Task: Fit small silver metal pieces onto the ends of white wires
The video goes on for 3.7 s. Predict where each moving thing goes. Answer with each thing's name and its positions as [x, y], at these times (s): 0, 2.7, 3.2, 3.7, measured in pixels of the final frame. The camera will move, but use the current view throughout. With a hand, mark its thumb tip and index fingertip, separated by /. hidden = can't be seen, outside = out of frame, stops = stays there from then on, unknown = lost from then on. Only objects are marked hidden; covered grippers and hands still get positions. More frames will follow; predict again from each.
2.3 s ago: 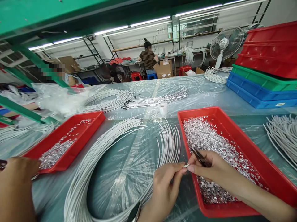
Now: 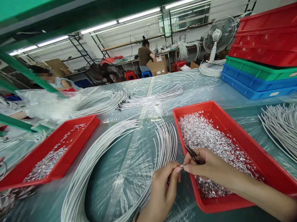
dark metal snips: [194, 155] hidden hidden [275, 156]
left hand: [178, 168]/[182, 176] outside outside outside

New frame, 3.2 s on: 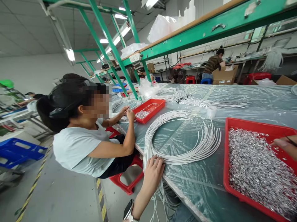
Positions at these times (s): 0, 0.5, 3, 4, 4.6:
white wire: hidden hidden [221, 203] [275, 161] [263, 148]
left hand: [164, 164]/[164, 161] [185, 177]/[181, 179] [223, 204]/[236, 217] [277, 162]/[260, 184] [269, 145]/[269, 170]

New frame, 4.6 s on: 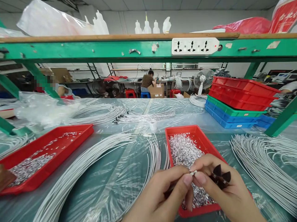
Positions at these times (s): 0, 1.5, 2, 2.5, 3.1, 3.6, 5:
dark metal snips: [220, 177] [206, 177] [206, 177] [211, 179] [223, 174] [221, 175] [215, 165]
white wire: [192, 174] [193, 176] [194, 176] [196, 179] [196, 181] [201, 187] [196, 177]
left hand: [194, 172]/[202, 200] [194, 178]/[194, 203] [196, 177]/[198, 201] [197, 177]/[192, 201] [201, 179]/[193, 206] [210, 183]/[195, 209] [196, 173]/[194, 184]
right hand: [194, 171]/[191, 175] [195, 180]/[183, 169] [195, 179]/[187, 174] [199, 184]/[188, 174] [200, 186]/[197, 174] [198, 185]/[194, 188] [196, 175]/[191, 177]

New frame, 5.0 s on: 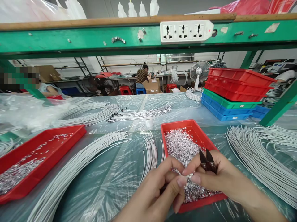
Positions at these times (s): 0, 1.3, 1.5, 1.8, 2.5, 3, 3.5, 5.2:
dark metal snips: [208, 163] [209, 157] [208, 155] [209, 156] [211, 159] [211, 161] [210, 160] hidden
white wire: [188, 176] [187, 164] [187, 163] [187, 163] [189, 168] [189, 169] [189, 172] hidden
left hand: [188, 173]/[187, 184] [187, 162]/[186, 176] [187, 162]/[186, 176] [186, 161]/[188, 178] [188, 168]/[189, 185] [188, 169]/[183, 180] [186, 169]/[191, 188] unknown
right hand: [188, 175]/[183, 176] [187, 163]/[190, 167] [187, 165]/[190, 167] [188, 165]/[191, 168] [189, 168]/[192, 172] [188, 165]/[190, 173] [188, 163]/[189, 172] unknown

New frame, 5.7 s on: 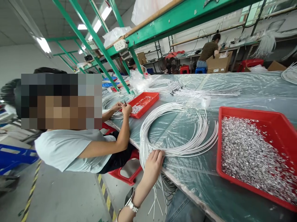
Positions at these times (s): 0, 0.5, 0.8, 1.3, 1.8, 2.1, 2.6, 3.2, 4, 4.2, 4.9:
dark metal snips: hidden hidden outside outside outside outside outside outside [288, 137] [290, 136] [287, 139]
white wire: hidden hidden [202, 161] [265, 122] [269, 134] [261, 132] [269, 136] [264, 131] [261, 134] [261, 136] [262, 138]
left hand: [164, 157]/[166, 152] [171, 163]/[168, 164] [198, 161]/[191, 173] [272, 124]/[262, 143] [272, 136]/[250, 148] [260, 135]/[247, 148] [271, 137]/[254, 151] [265, 130]/[258, 146] [263, 132]/[254, 146] [262, 134]/[251, 146] [261, 138]/[256, 147]

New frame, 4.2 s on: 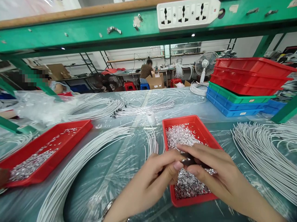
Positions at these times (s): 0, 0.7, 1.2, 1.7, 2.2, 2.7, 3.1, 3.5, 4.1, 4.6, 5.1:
dark metal snips: [195, 161] [195, 162] [195, 164] [222, 173] [219, 169] [215, 165] [213, 161] [212, 160] [211, 160] [210, 163] [212, 166]
white wire: [183, 162] [184, 162] [181, 164] [189, 173] [191, 173] [188, 169] [188, 164] [188, 162] [186, 163] [186, 165] [187, 169]
left hand: [182, 161]/[180, 176] [183, 163]/[183, 176] [178, 165]/[185, 179] [190, 172]/[192, 195] [191, 174]/[188, 195] [191, 170]/[186, 190] [188, 164]/[186, 174] [187, 160]/[187, 174] [186, 160]/[187, 181] [181, 160]/[183, 186] [183, 166]/[184, 188]
right hand: [187, 167]/[175, 143] [185, 166]/[174, 148] [188, 167]/[179, 150] [192, 175]/[192, 174] [192, 175]/[195, 178] [193, 170]/[191, 174] [191, 163]/[192, 168] [189, 163]/[192, 168] [189, 163]/[191, 168] [188, 166]/[190, 172] [189, 167]/[190, 176]

